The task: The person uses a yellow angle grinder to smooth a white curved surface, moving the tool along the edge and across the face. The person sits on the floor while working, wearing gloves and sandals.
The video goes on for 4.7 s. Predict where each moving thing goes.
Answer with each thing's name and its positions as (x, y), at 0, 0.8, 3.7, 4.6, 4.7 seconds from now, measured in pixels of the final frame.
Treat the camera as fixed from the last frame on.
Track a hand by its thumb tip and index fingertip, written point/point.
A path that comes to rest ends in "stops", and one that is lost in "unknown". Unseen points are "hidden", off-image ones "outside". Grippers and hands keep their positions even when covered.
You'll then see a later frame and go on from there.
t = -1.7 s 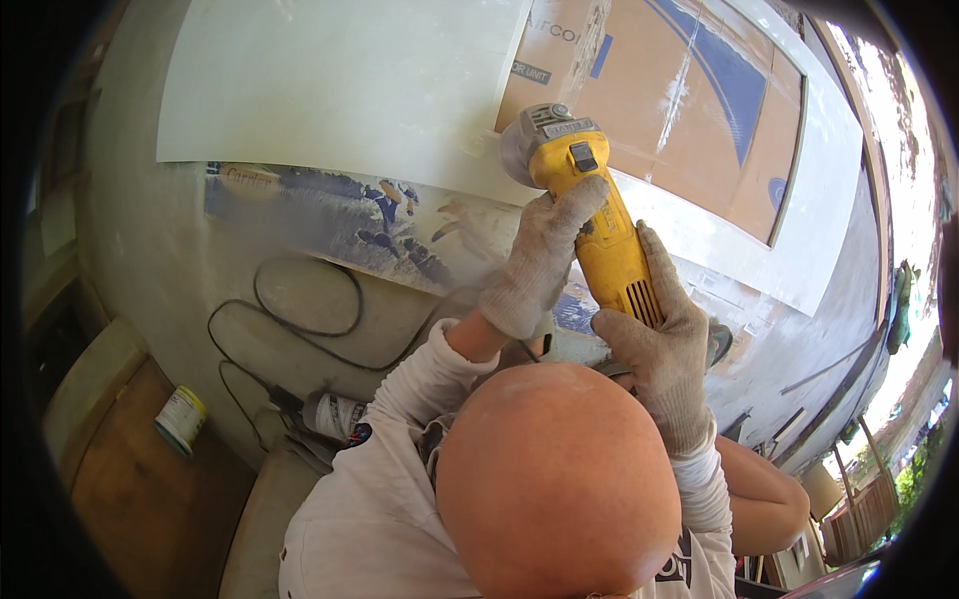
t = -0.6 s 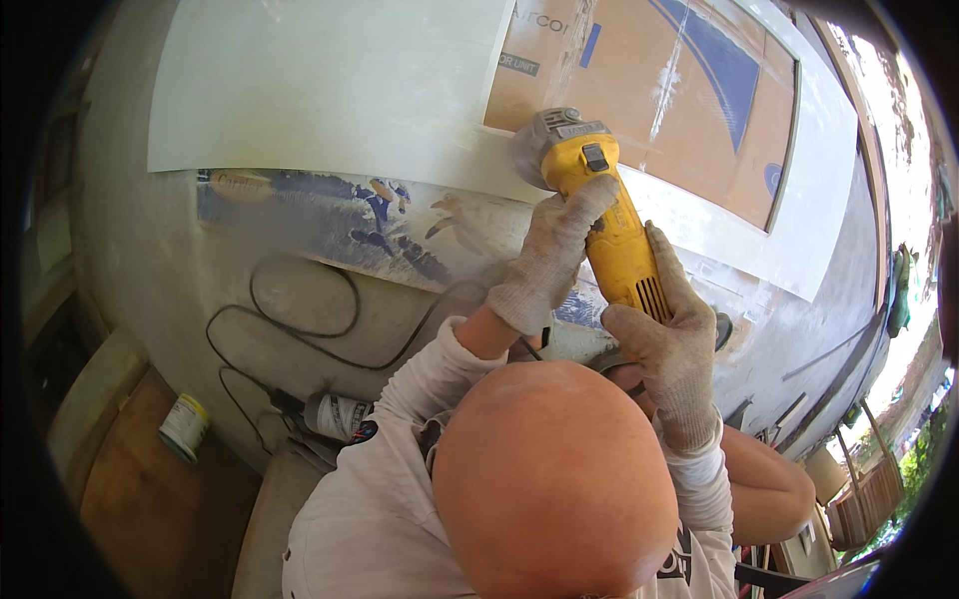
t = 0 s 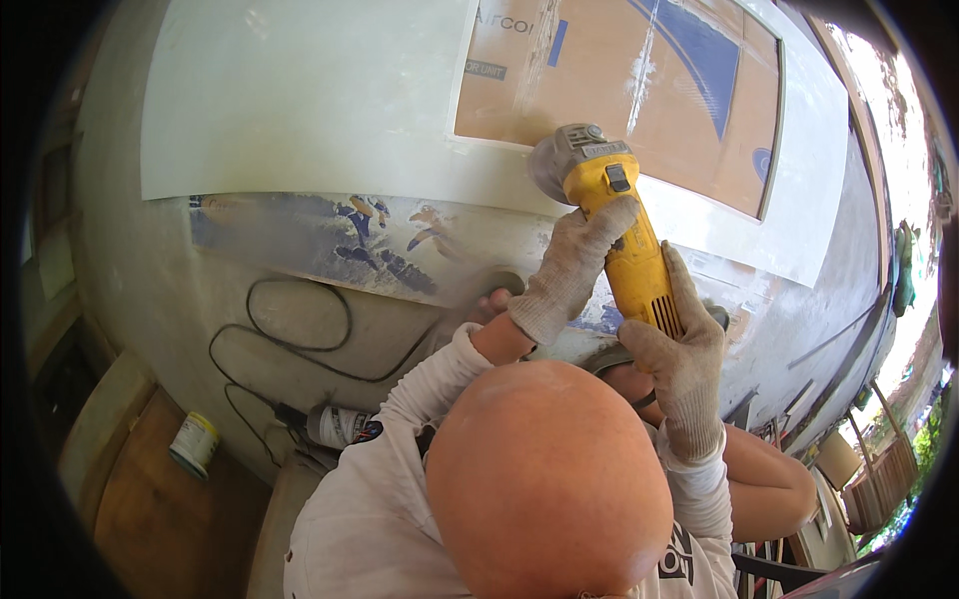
yellow angle grinder: (622, 228) (689, 251) (644, 183) (591, 170) (592, 170)
left hand: (624, 199)/(629, 212) (705, 238)/(700, 248) (656, 150)/(640, 159) (587, 129)/(582, 143) (586, 128)/(582, 143)
right hand: (631, 328)/(664, 258) (680, 343)/(715, 290) (673, 277)/(657, 172) (622, 246)/(599, 148) (622, 246)/(599, 148)

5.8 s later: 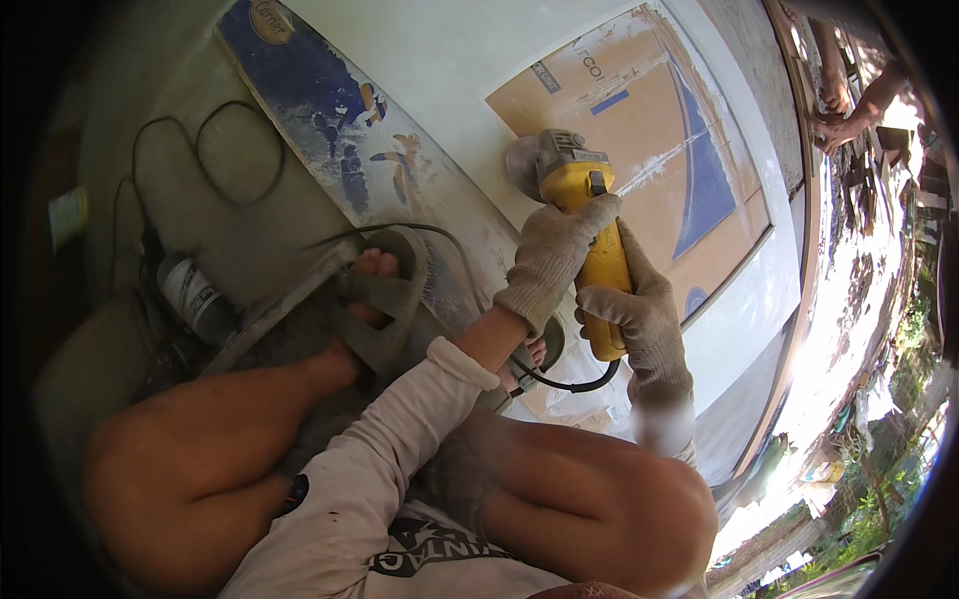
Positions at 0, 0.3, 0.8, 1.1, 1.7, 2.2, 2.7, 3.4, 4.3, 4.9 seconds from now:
yellow angle grinder: (590, 235) (596, 250) (614, 286) (622, 305) (627, 298) (607, 275) (624, 318) (669, 362) (638, 312) (627, 334)
left hand: (611, 202)/(587, 223) (621, 218)/(599, 235) (638, 258)/(614, 275) (649, 284)/(626, 293) (654, 278)/(626, 288) (631, 244)/(609, 259) (650, 295)/(630, 305) (689, 378)/(667, 354) (659, 335)/(621, 318) (656, 338)/(634, 335)
right hand: (582, 301)/(605, 228) (588, 314)/(612, 243) (601, 346)/(626, 280) (606, 362)/(634, 302) (609, 365)/(642, 299) (595, 337)/(622, 269) (606, 376)/(638, 319) (625, 410)/(664, 365) (581, 383)/(655, 304) (588, 383)/(624, 328)

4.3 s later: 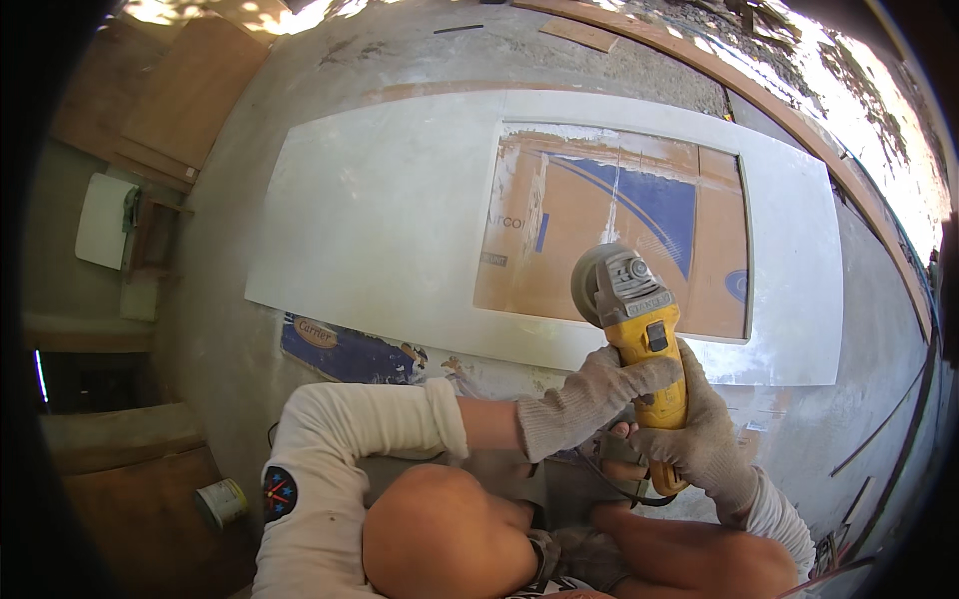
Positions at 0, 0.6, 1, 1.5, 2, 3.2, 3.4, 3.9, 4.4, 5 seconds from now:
yellow angle grinder: (650, 359) (675, 374) (646, 369) (627, 363) (638, 368) (704, 385) (666, 377) (657, 379) (698, 389) (730, 395)
left hand: (672, 363)/(659, 368) (694, 359)/(692, 366) (658, 339)/(662, 362) (631, 332)/(642, 351) (642, 337)/(652, 362) (719, 358)/(719, 377) (676, 354)/(677, 367) (661, 350)/(665, 364) (709, 356)/(709, 374) (746, 371)/(741, 388)
right hand: (628, 442)/(664, 340) (657, 434)/(674, 370) (624, 418)/(642, 359) (605, 412)/(627, 344) (613, 413)/(639, 352) (681, 421)/(705, 373) (646, 421)/(673, 362) (637, 418)/(660, 359) (679, 425)/(708, 374) (708, 429)/(737, 384)

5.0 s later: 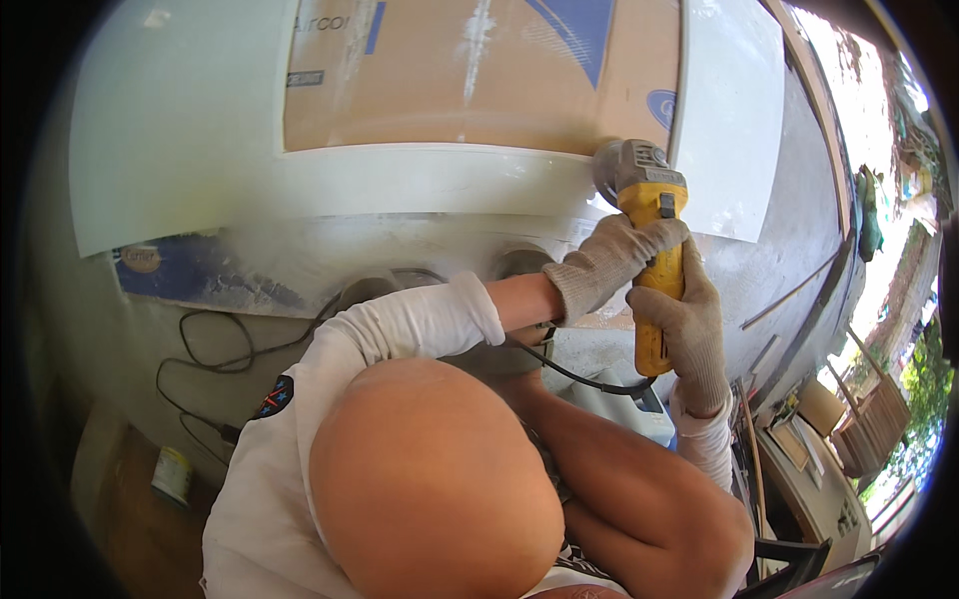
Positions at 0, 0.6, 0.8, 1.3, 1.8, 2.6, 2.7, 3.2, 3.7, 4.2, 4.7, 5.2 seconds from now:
yellow angle grinder: (656, 249) (550, 218) (525, 206) (473, 193) (505, 201) (574, 227) (582, 231) (626, 244) (545, 222) (545, 224) (582, 233) (627, 241)
left hand: (683, 227)/(667, 237) (564, 181)/(561, 207) (534, 168)/(537, 196) (475, 146)/(483, 169) (510, 155)/(511, 182) (586, 184)/(574, 218) (599, 192)/(583, 223) (649, 210)/(635, 223) (559, 181)/(554, 211) (555, 179)/(550, 211) (598, 192)/(589, 205) (648, 210)/(629, 225)
right hand: (633, 295)/(663, 232) (554, 324)/(579, 213) (532, 311)/(562, 204) (485, 296)/(510, 173) (503, 305)/(533, 185) (576, 321)/(606, 219) (584, 322)/(613, 224) (612, 325)/(648, 247) (550, 322)/(584, 215) (551, 320)/(586, 214) (579, 322)/(618, 228) (621, 319)/(653, 240)

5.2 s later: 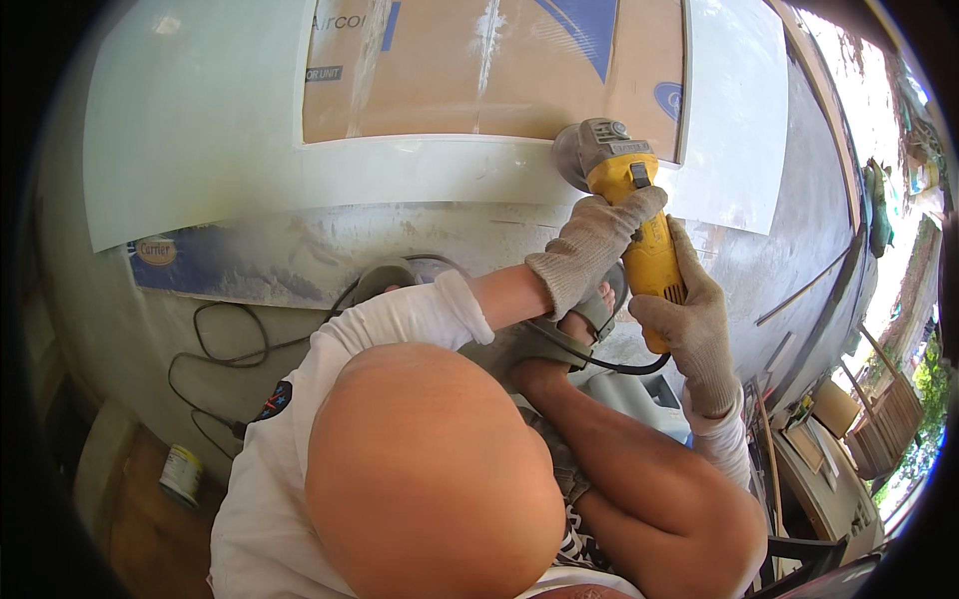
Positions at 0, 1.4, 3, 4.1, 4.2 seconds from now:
yellow angle grinder: (640, 228) (533, 198) (582, 216) (568, 214) (571, 209)
left hand: (659, 196)/(642, 215) (533, 152)/(534, 167) (596, 178)/(587, 193) (575, 163)/(567, 178) (579, 164)/(572, 178)
right hand: (637, 302)/(666, 228) (546, 288)/(577, 188) (586, 323)/(616, 221) (584, 302)/(602, 210) (588, 303)/(606, 212)

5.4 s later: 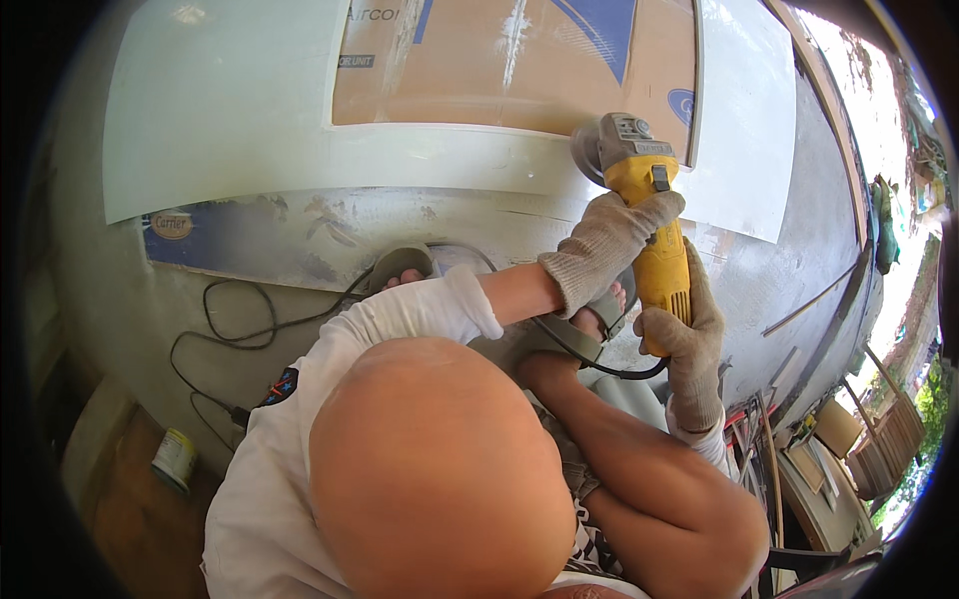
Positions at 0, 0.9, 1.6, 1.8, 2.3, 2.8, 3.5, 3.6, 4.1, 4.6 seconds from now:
yellow angle grinder: (653, 229) (555, 190) (604, 209) (619, 212) (659, 225) (675, 236) (561, 191) (560, 191) (582, 203) (625, 217)
left hand: (676, 200)/(660, 214) (564, 149)/(562, 164) (616, 174)/(609, 185) (634, 181)/(625, 195) (682, 190)/(669, 209) (701, 209)/(683, 223) (565, 151)/(565, 164) (563, 149)/(563, 163) (591, 162)/(586, 175) (640, 180)/(632, 200)
right hand: (648, 314)/(676, 247) (580, 281)/(583, 195) (618, 299)/(628, 219) (631, 299)/(635, 223) (663, 304)/(672, 241) (669, 318)/(685, 252) (588, 284)/(601, 200) (585, 279)/(598, 196) (604, 290)/(620, 212) (638, 302)/(649, 233)

